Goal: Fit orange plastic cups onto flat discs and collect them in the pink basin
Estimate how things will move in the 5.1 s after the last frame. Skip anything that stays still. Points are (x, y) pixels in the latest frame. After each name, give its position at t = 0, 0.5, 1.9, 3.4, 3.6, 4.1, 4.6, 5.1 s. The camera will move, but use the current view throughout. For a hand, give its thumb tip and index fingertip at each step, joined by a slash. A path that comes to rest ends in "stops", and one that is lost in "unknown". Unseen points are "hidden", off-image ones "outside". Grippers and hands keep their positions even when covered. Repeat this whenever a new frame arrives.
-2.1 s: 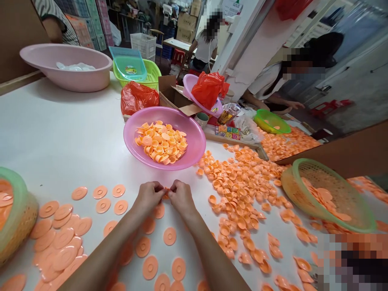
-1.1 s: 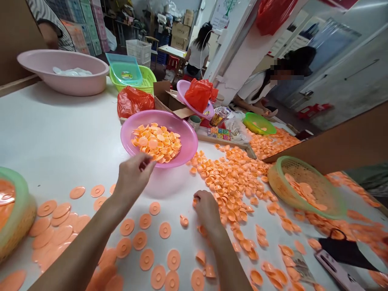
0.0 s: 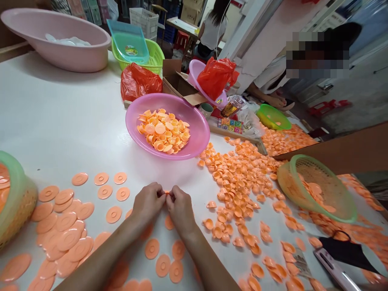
flat orange disc: (166, 196) (165, 204) hidden hidden hidden hidden hidden hidden
orange plastic cup: hidden hidden (192, 215) (173, 214) (172, 216) (174, 216) (182, 236) (180, 229)
flat orange disc: (169, 221) (169, 221) (171, 222) (171, 218) (170, 221) (171, 220) (175, 227) (177, 221)
left hand: (162, 194)/(162, 199) (163, 197)/(163, 200) (170, 216)/(176, 213) (171, 213)/(173, 212) (169, 213)/(172, 215) (175, 215)/(174, 208) (182, 242)/(185, 226) (182, 233)/(182, 218)
right hand: (171, 195)/(171, 199) (170, 198)/(169, 202) (194, 220)/(188, 210) (178, 214)/(173, 216) (175, 214)/(174, 218) (178, 218)/(175, 221) (187, 233)/(182, 229) (182, 231)/(181, 226)

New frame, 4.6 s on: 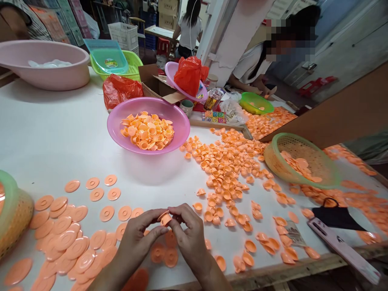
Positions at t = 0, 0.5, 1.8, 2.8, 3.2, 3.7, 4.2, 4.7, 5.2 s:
orange plastic cup: (198, 208) (198, 208) (194, 211) (176, 205) (174, 203) (174, 203) (173, 222) (174, 227) hidden
flat orange disc: hidden hidden hidden (173, 207) (170, 204) (173, 206) (173, 216) (174, 223) hidden
left hand: (166, 224)/(169, 211) (165, 215)/(167, 204) (120, 180)/(122, 179) (166, 208)/(172, 209) (171, 204)/(173, 205) (171, 203)/(170, 208) (172, 224)/(175, 213) (173, 230)/(179, 223) (161, 147)/(155, 138)
right hand: (171, 216)/(166, 213) (166, 215)/(165, 210) (200, 208)/(196, 210) (178, 202)/(180, 206) (178, 204)/(177, 208) (178, 205)/(176, 210) (181, 221)/(178, 213) (177, 226)/(175, 225) (210, 202)/(199, 195)

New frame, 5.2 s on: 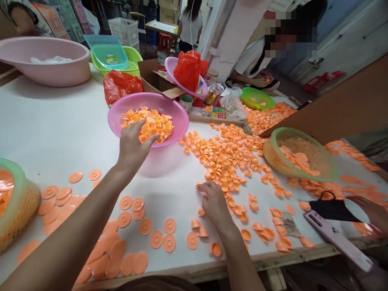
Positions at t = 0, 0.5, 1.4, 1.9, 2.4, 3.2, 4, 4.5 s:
orange plastic cup: (199, 186) (198, 191) (173, 205) (171, 203) (167, 184) hidden hidden hidden
flat orange disc: (170, 226) (172, 209) (169, 207) (169, 204) (166, 187) hidden hidden hidden
orange plastic cup: hidden hidden hidden hidden hidden (172, 202) (173, 192) (172, 191)
flat orange disc: hidden hidden hidden hidden hidden (159, 196) (172, 195) (172, 195)
left hand: (158, 139)/(153, 130) (169, 212)/(172, 208) (166, 208)/(169, 210) (167, 202)/(167, 205) (160, 180)/(160, 180) (155, 198)/(157, 196) (169, 191)/(172, 191) (170, 189)/(169, 194)
right hand: (207, 192)/(196, 186) (201, 191)/(196, 190) (175, 204)/(175, 210) (175, 203)/(175, 209) (200, 211)/(187, 201) (174, 199)/(173, 201) (177, 191)/(177, 195) (178, 191)/(176, 195)

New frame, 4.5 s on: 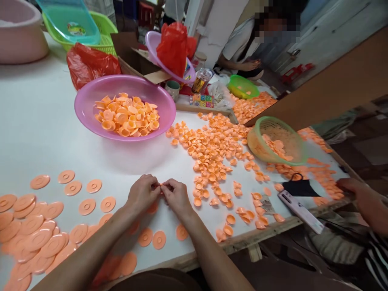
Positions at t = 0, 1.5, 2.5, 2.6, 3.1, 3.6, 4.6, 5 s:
orange plastic cup: hidden hidden (166, 213) (166, 213) (168, 204) (158, 199) hidden hidden
flat orange disc: (133, 226) (133, 226) (133, 226) (133, 226) (153, 203) (156, 201) hidden hidden
orange plastic cup: hidden hidden hidden hidden hidden hidden (198, 198) (170, 211)
flat orange disc: (145, 237) (145, 237) (145, 237) (145, 237) (145, 237) (145, 237) (145, 237) (156, 209)
left hand: (159, 185)/(158, 190) (145, 204)/(151, 203) (153, 128)/(152, 127) (153, 155)/(154, 154) (147, 205)/(151, 206) (157, 202)/(158, 200) (149, 186)/(151, 179) (151, 213)/(156, 208)
right hand: (167, 186)/(166, 191) (157, 204)/(157, 208) (185, 206)/(178, 204) (179, 213)/(173, 205) (169, 199)/(169, 201) (164, 198)/(163, 204) (197, 198)/(194, 195) (171, 206)/(167, 203)

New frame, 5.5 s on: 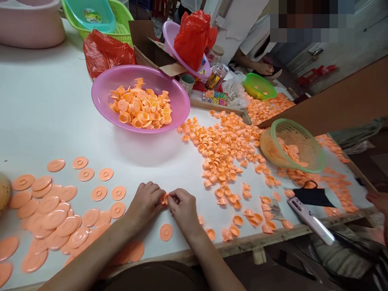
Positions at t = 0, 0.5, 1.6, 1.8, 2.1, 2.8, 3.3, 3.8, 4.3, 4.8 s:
orange plastic cup: hidden (197, 218) (192, 225) (191, 223) (189, 222) (188, 222) (164, 180) hidden hidden hidden
flat orange disc: (166, 232) (166, 232) (188, 226) (188, 226) (187, 225) (187, 228) (166, 184) hidden hidden hidden
orange plastic cup: hidden hidden hidden hidden hidden hidden (204, 184) (175, 235) (164, 231) (162, 229)
flat orange disc: (189, 229) (189, 229) (189, 229) (189, 229) (189, 229) (189, 229) (189, 229) (189, 229) (163, 237) (161, 235)
left hand: (166, 200)/(164, 200) (163, 195)/(160, 202) (189, 225)/(189, 225) (188, 226)/(189, 226) (187, 223)/(188, 228) (184, 219)/(183, 227) (166, 173)/(162, 180) (162, 172)/(162, 164) (162, 233)/(165, 235) (159, 232)/(159, 241)
right hand: (172, 197)/(169, 201) (169, 196)/(166, 202) (198, 223)/(198, 228) (197, 224)/(197, 229) (196, 226)/(194, 226) (192, 225)/(188, 224) (207, 185)/(199, 180) (177, 231)/(175, 233) (168, 232)/(169, 238) (166, 233)/(166, 242)

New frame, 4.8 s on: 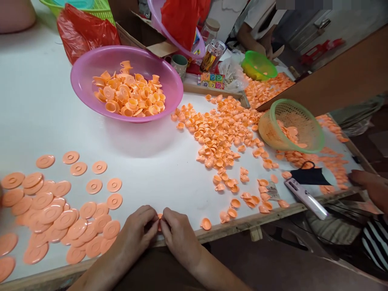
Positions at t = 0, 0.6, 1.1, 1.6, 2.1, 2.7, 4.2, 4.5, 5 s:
orange plastic cup: (160, 217) (158, 219) (162, 217) (166, 212) (162, 189) hidden hidden hidden hidden
flat orange disc: (159, 222) (157, 217) (161, 217) (165, 208) (157, 187) hidden hidden hidden hidden
bunch of flat orange discs: (55, 216) (55, 216) (55, 216) (55, 216) (55, 216) (70, 224) (147, 200) stops
left hand: (157, 220)/(158, 228) (156, 222)/(150, 231) (161, 223)/(158, 219) (167, 217)/(167, 208) (161, 186)/(163, 180) (66, 177)/(50, 159) (138, 172)/(145, 169) (129, 158)/(135, 154) (129, 175)/(133, 173)
right hand: (165, 220)/(164, 229) (164, 222)/(164, 230) (167, 223)/(161, 224) (171, 212)/(165, 206) (166, 196)/(168, 184) unknown

